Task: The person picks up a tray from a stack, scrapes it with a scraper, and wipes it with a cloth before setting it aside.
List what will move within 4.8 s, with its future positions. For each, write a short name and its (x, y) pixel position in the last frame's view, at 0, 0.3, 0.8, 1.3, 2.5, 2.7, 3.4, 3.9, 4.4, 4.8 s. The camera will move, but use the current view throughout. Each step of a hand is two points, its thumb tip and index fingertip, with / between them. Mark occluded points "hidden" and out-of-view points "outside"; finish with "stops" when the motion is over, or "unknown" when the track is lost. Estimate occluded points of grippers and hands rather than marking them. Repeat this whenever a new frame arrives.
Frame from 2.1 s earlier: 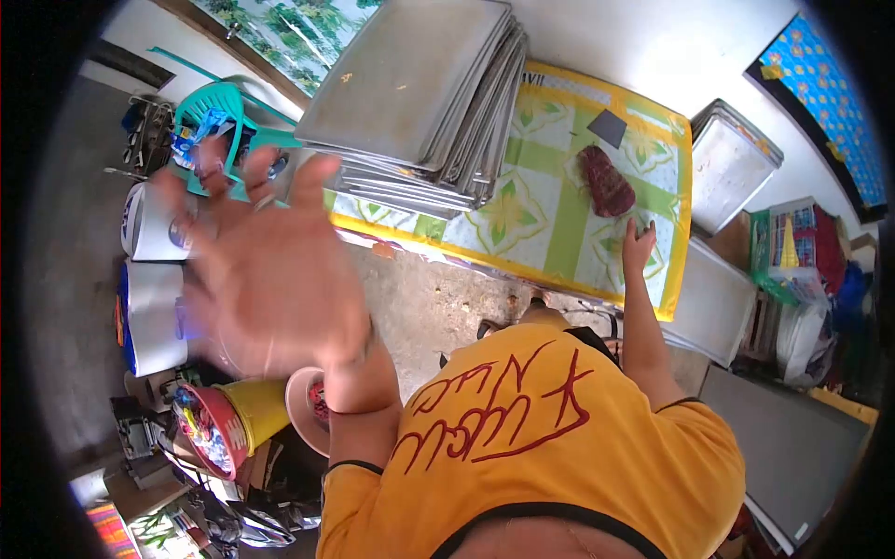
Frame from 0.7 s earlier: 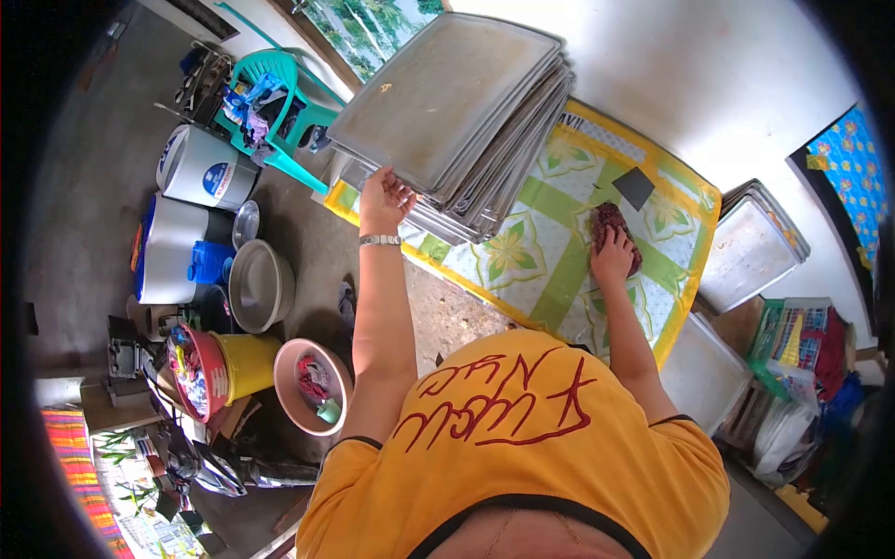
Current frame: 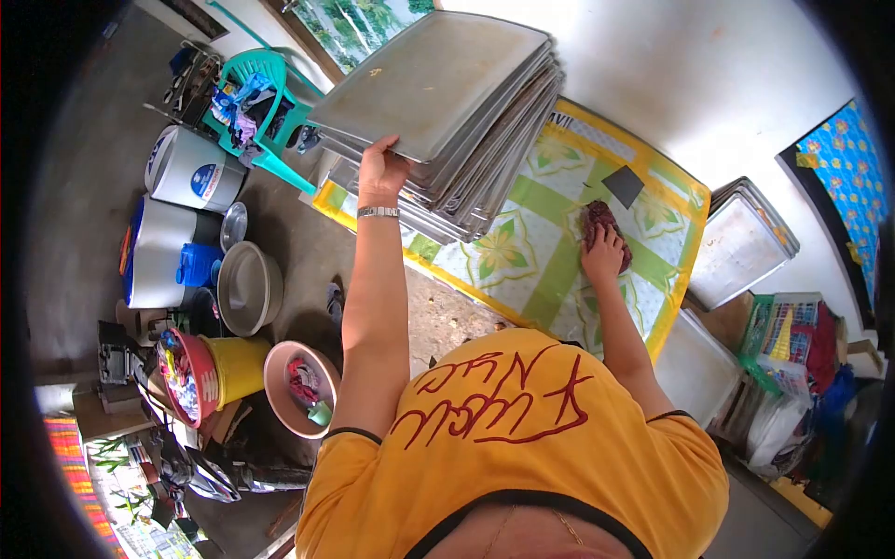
metal baking tray: (431, 81) (438, 93) (483, 225) (480, 286) (538, 328) (538, 328) (533, 330) (542, 332) (541, 318) (547, 311)
dark flat scraper: (624, 184) (624, 184) (624, 184) (624, 184) (619, 174) (619, 180) (592, 233) (502, 277) (477, 305) (522, 306)
maroon cloth: (604, 235) (603, 237) (622, 245) (639, 253) (659, 234) stops
left hand: (396, 134)/(396, 125) (393, 168)/(384, 139) (403, 289)/(407, 251) (418, 350)/(422, 325) (454, 376)/(460, 370) (455, 375)/(458, 378) (469, 375)/(457, 357) (474, 374)/(462, 357) (468, 375)/(457, 358) (474, 368)/(462, 351)
right hand: (583, 243)/(601, 224) (584, 236)/(606, 223) (593, 264)/(608, 245) (627, 283)/(633, 259) (604, 180)/(643, 177) (606, 186)/(645, 183) (579, 235)/(606, 224) (503, 281)/(522, 258) (477, 307)/(497, 287) (520, 320)/(536, 301)

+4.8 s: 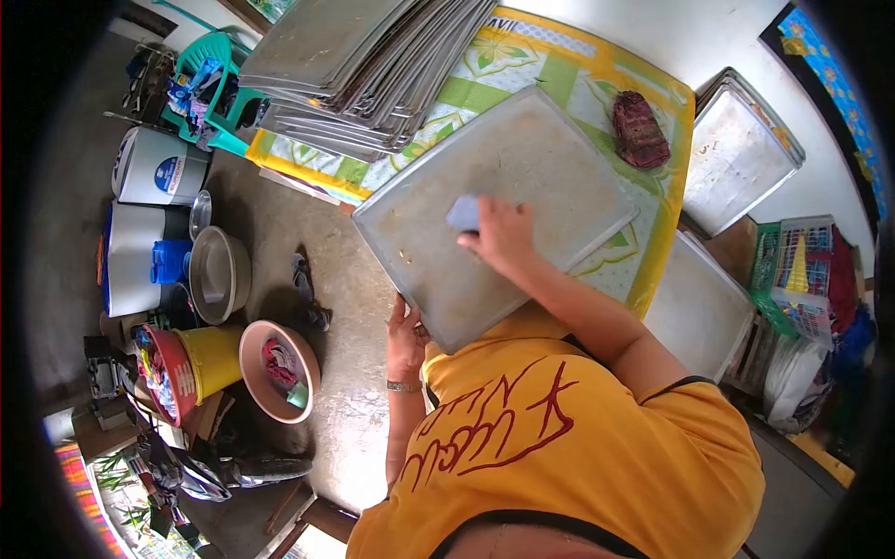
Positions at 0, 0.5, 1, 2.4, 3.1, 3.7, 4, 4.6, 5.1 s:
dark flat scraper: (466, 214) (479, 183) (479, 147) (534, 209) (528, 187) (524, 150) (507, 137) (499, 137) (455, 158)
left hand: (416, 306)/(403, 289) (418, 312)/(408, 295) (418, 315)/(410, 298) (420, 306)/(410, 289) (420, 314)/(408, 295) (416, 312)/(396, 288) (426, 310)/(404, 291) (428, 313)/(405, 294) (432, 317)/(409, 295)
right hand: (467, 236)/(485, 209) (476, 196)/(501, 176) (456, 175)/(485, 148) (525, 229)/(552, 208) (512, 208)/(537, 192) (521, 168)/(544, 143) (512, 146)/(538, 124) (490, 151)/(513, 133) (451, 172)/(474, 152)

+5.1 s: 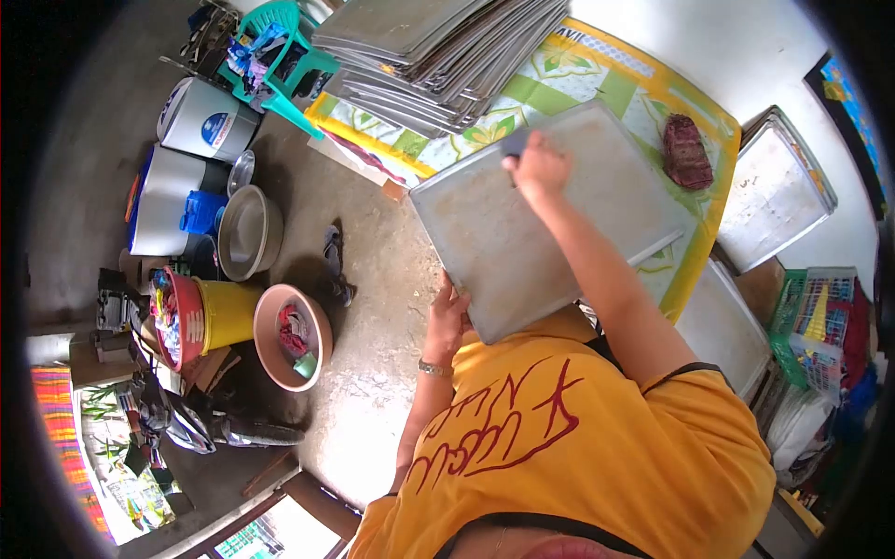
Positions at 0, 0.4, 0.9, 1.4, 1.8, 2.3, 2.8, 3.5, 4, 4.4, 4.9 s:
dark flat scraper: (515, 147) (477, 173) (634, 137) (585, 109) (597, 109) (576, 104) (595, 103) (626, 153) (507, 212) (487, 188) (508, 154)
right hand: (508, 159)/(533, 145) (470, 183)/(493, 167) (618, 142)/(654, 133) (586, 113)/(593, 103) (598, 117)/(606, 103) (576, 114)/(579, 101) (594, 108)/(601, 98) (616, 159)/(641, 148) (517, 216)/(535, 194) (487, 201)/(505, 173) (500, 158)/(524, 141)

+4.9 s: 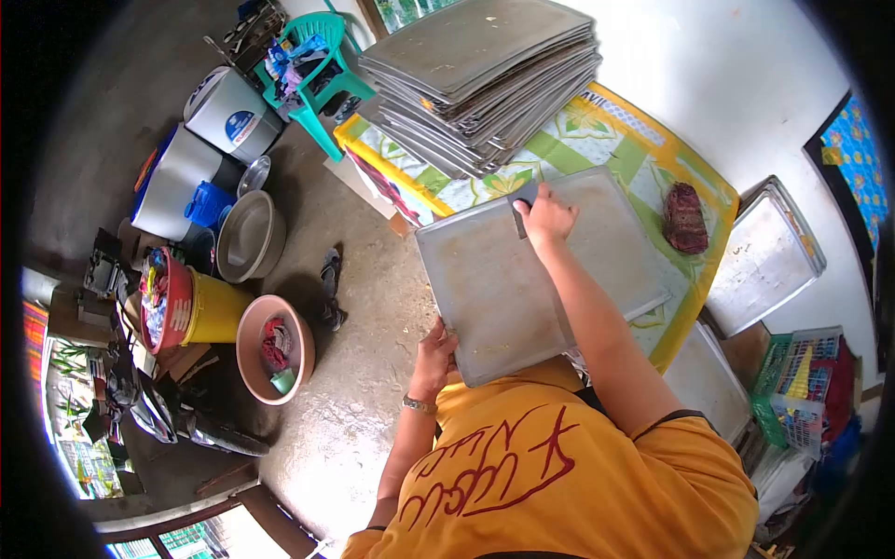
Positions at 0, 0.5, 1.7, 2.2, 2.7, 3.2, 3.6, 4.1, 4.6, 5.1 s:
dark flat scraper: (523, 204) (456, 228) (483, 225) (462, 220) (439, 247) (564, 273) (539, 280) (453, 298) (464, 265) (634, 236)
left hand: (454, 337)/(444, 316) (456, 335)/(443, 316) (454, 332)/(443, 313) (457, 334)/(451, 308) (457, 330)/(448, 306) (462, 328)/(460, 305) (463, 327)/(460, 305) (425, 310)/(448, 306) (400, 308)/(412, 304) (431, 328)/(427, 312)
right hand: (515, 207)/(539, 194) (451, 240)/(474, 213) (477, 235)/(501, 215) (447, 233)/(470, 217) (437, 260)/(457, 232) (559, 287)/(584, 274) (530, 298)/(556, 284) (455, 308)/(479, 286) (460, 288)/(487, 262) (622, 242)/(657, 236)

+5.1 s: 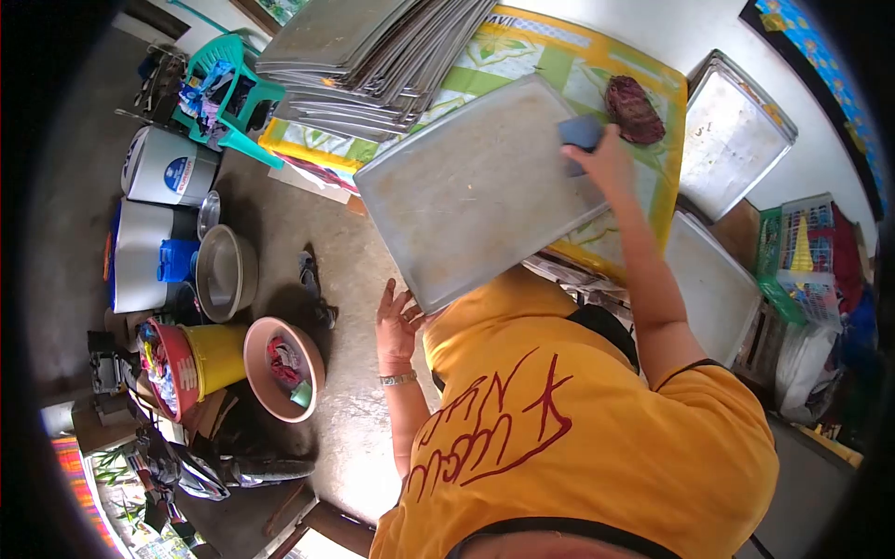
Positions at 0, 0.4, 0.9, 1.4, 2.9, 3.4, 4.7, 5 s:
metal baking tray: (487, 189) (489, 187) (486, 185) (481, 177) (502, 196) (504, 194) (495, 189) (505, 193)
dark flat scraper: (579, 138) (578, 174) (562, 175) (560, 173) (577, 114) (549, 127) (580, 138) (528, 173)
left hand: (401, 294)/(394, 280) (419, 293)/(408, 273) (416, 296)/(406, 274) (417, 293)/(398, 265) (450, 319)/(425, 287) (450, 314)/(424, 285) (444, 297)/(421, 267) (445, 310)/(423, 278)
right hand: (567, 148)/(604, 133) (573, 187)/(605, 167) (550, 185)/(585, 167) (549, 181)/(584, 167) (571, 122)/(595, 109) (543, 141)/(562, 128) (570, 145)/(593, 135) (526, 190)/(551, 161)

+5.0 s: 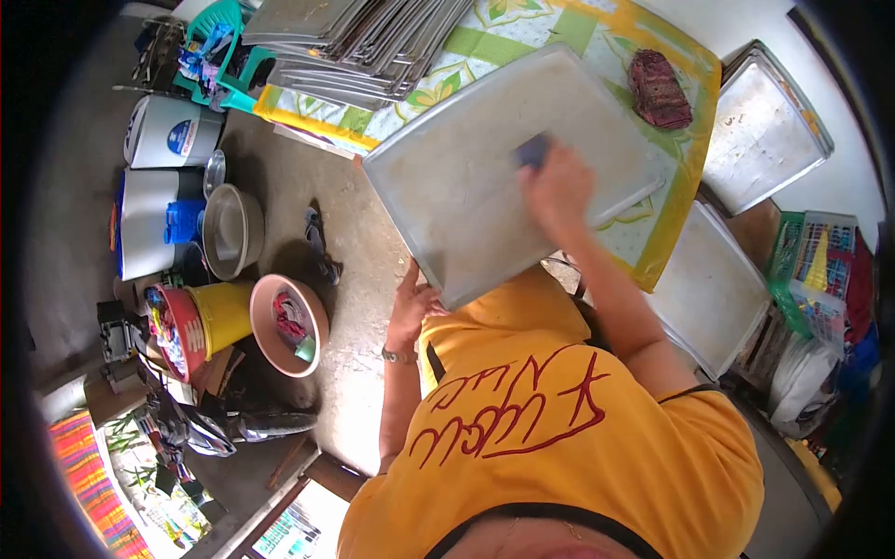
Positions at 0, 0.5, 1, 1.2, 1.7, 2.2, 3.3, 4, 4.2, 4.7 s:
dark flat scraper: (533, 152) (559, 95) (493, 86) (406, 186) (408, 198) (476, 123) (433, 115) (576, 108) (528, 170) (605, 166)
right hand: (529, 171)/(559, 141) (552, 110)/(575, 98) (485, 103)/(509, 77) (412, 208)/(417, 166) (413, 215)/(424, 175) (469, 139)/(494, 112) (433, 129)/(449, 98) (573, 123)/(597, 106) (534, 180)/(555, 146) (596, 182)/(628, 156)

